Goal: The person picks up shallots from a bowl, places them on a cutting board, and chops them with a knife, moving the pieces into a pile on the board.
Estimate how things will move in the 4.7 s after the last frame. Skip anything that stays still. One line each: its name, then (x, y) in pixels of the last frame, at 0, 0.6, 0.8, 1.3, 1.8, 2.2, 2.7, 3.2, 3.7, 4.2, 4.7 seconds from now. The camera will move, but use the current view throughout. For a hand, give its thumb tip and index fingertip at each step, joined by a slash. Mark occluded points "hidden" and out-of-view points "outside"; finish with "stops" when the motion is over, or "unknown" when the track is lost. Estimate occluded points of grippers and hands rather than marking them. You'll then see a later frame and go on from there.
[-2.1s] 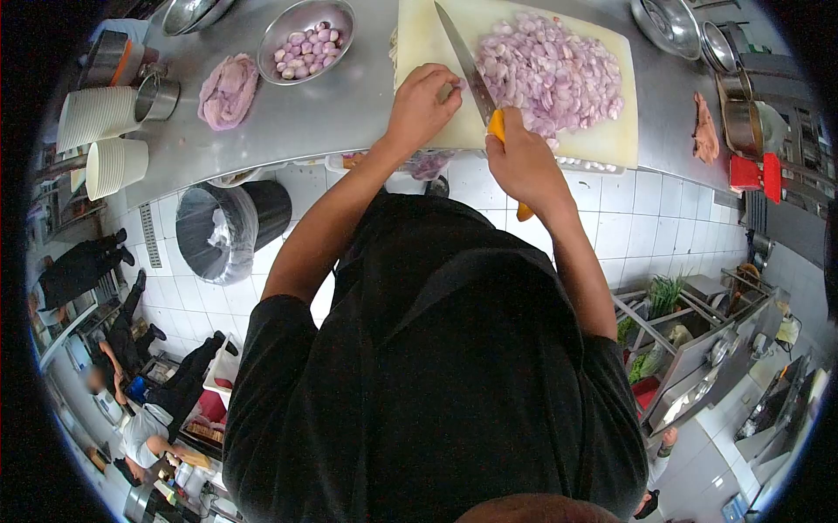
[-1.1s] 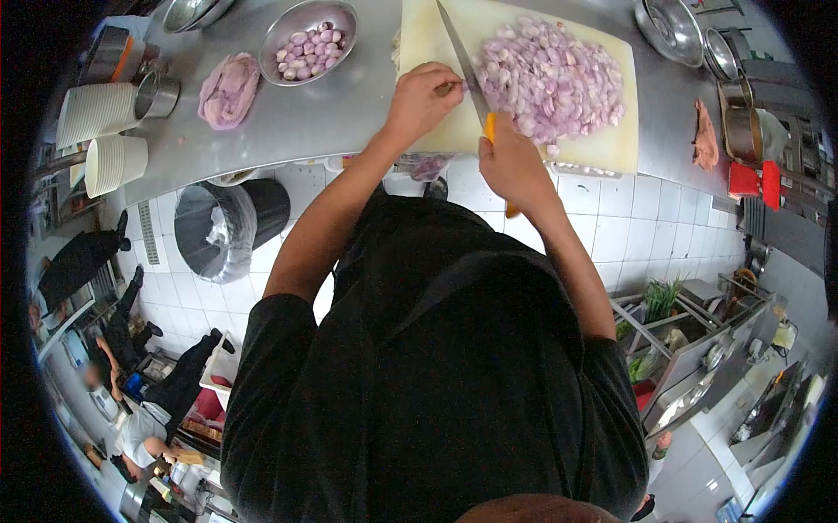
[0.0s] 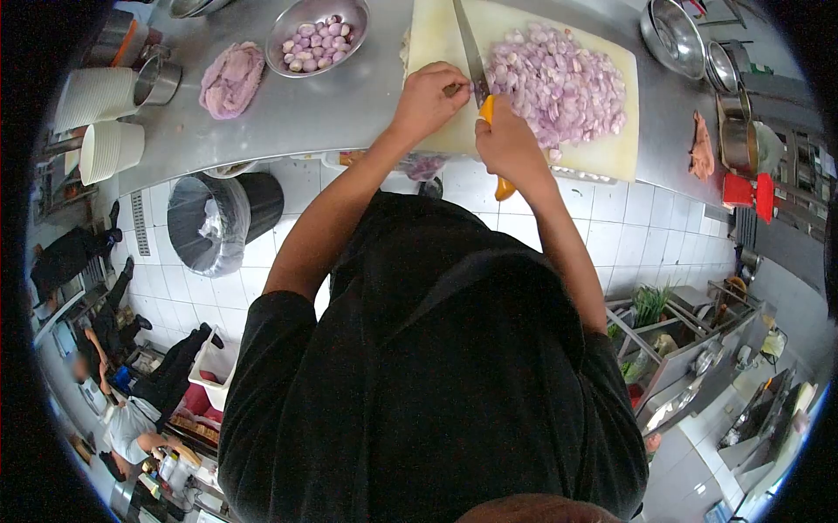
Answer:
chef's knife with yellow handle: (482, 92) (477, 94) (484, 99) (485, 105) (476, 88) (496, 96) (487, 107) (496, 120) (490, 111) (479, 96) (485, 102)
right hand: (482, 123)/(494, 113) (477, 119)/(491, 109) (486, 128)/(497, 121) (487, 136)/(499, 126) (474, 117)/(485, 111) (494, 124)/(507, 114) (487, 139)/(498, 131) (499, 147)/(506, 142) (487, 135)/(497, 130) (479, 124)/(489, 118) (487, 132)/(496, 128)

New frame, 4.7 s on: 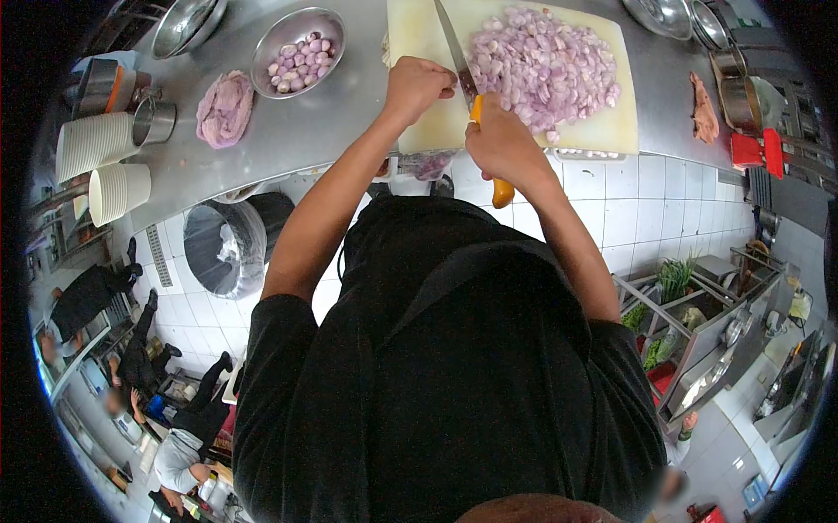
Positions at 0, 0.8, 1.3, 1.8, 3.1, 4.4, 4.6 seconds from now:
chef's knife with yellow handle: (470, 94) (492, 67) (468, 96) (471, 92) (479, 107) (469, 91) (464, 94)
left hand: (449, 79)/(452, 81) (450, 77)/(450, 76) (271, 53)/(267, 48) (291, 56)/(290, 46) (445, 92)/(443, 80) stops
right hand: (477, 123)/(486, 117) (494, 90)/(503, 87) (474, 129)/(483, 120) (475, 127)/(488, 113) (486, 140)/(501, 129) (476, 123)/(486, 118) (470, 123)/(481, 118)

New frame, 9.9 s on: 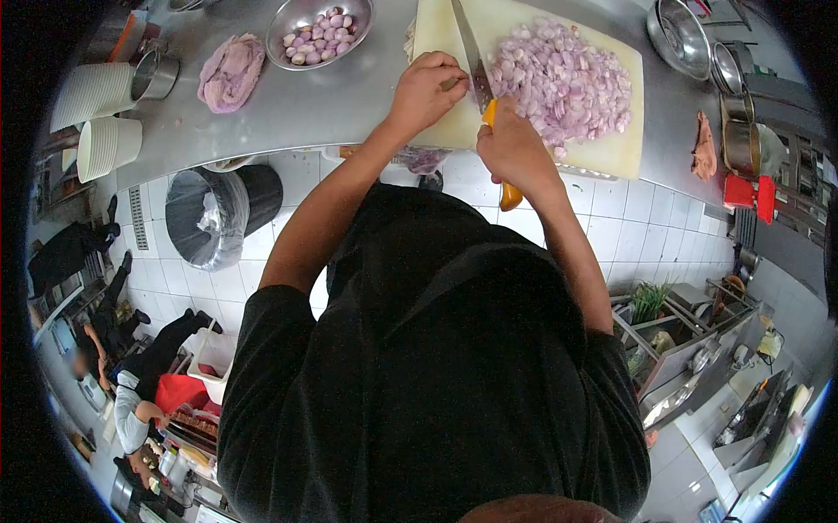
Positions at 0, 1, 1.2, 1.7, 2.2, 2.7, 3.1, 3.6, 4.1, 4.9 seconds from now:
chef's knife with yellow handle: (484, 95) (481, 100) (477, 93) (486, 102) (481, 99) (475, 77) (477, 86) (500, 102) stops
left hand: (464, 83)/(463, 75) (464, 86)/(462, 77) (463, 86)/(463, 77) (461, 85)/(462, 76) (425, 86)/(424, 78) (462, 82)/(461, 76) (413, 39)/(412, 27) (342, 27)/(349, 14) (336, 24)/(343, 12) (335, 20)/(329, 15)
right hand: (487, 131)/(499, 123) (484, 133)/(497, 126) (476, 122)/(488, 113) (492, 137)/(500, 130) (479, 125)/(489, 120) (475, 107)/(485, 100) (476, 121)/(488, 116) (501, 136)/(514, 128) stops

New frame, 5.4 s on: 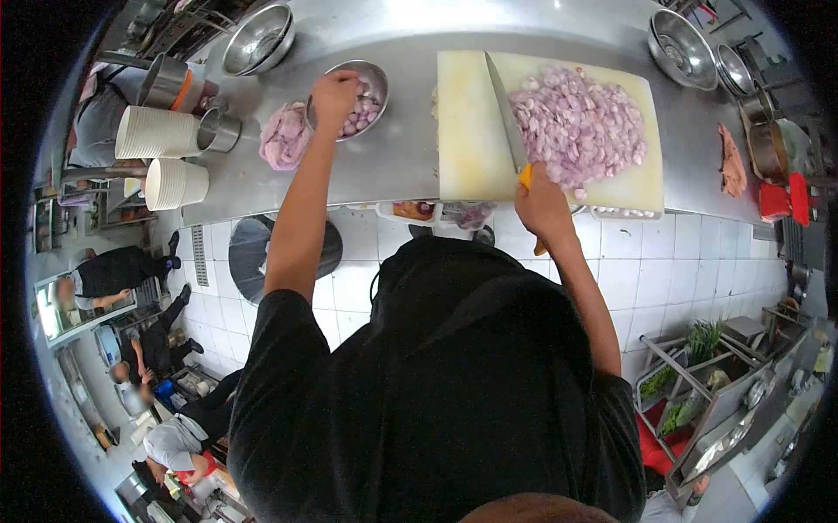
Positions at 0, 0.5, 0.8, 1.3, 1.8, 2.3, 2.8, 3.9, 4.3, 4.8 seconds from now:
chef's knife with yellow handle: (520, 154) (519, 155) (521, 159) (520, 154) (519, 154) (517, 156) (513, 153) (496, 134) stops
peeled purple shallot: (359, 86) (421, 102) (491, 141) (483, 136) (483, 136) (485, 139) (490, 137) stops
left hand: (355, 82)/(356, 76) (416, 96)/(425, 94) (491, 140)/(496, 139) (361, 180)/(365, 174) (219, 291)/(194, 303) (487, 147)/(476, 137) (486, 140)/(484, 132) stops
right hand: (521, 183)/(534, 173) (522, 185)/(533, 175) (526, 187)/(535, 174) (521, 181)/(529, 163) (521, 183)/(532, 173) (520, 188)/(532, 176) (516, 181)/(530, 171) (498, 160)/(510, 154) (498, 158)/(509, 151) (495, 156)/(506, 148)

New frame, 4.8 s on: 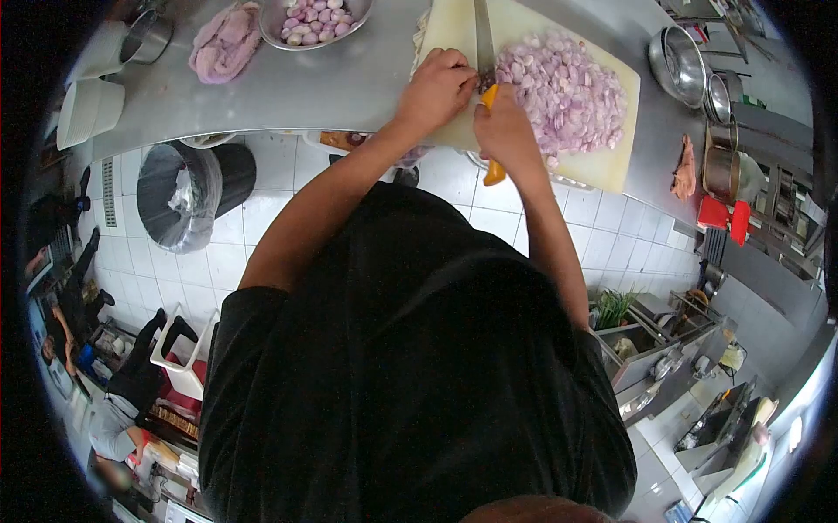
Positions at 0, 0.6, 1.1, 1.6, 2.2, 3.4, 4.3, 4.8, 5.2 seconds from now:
chef's knife with yellow handle: (487, 78) (494, 76) (489, 77) (497, 79) (490, 86) (489, 95) (506, 98) (500, 99) (495, 102)
left hand: (471, 82)/(475, 76) (466, 77)/(467, 70) (470, 82)/(472, 73) (476, 83)/(476, 75) (474, 81)/(475, 74) (339, 6)/outside (459, 62)/(466, 51) (472, 83)/(469, 71) (481, 78)/(477, 67)
right hand: (483, 104)/(495, 98) (494, 109)/(504, 101) (485, 106)/(497, 101) (495, 108)/(506, 100) (489, 118)/(499, 111) (485, 128)/(494, 121) (501, 125)/(516, 123) (494, 128)/(512, 124) (486, 133)/(502, 126)

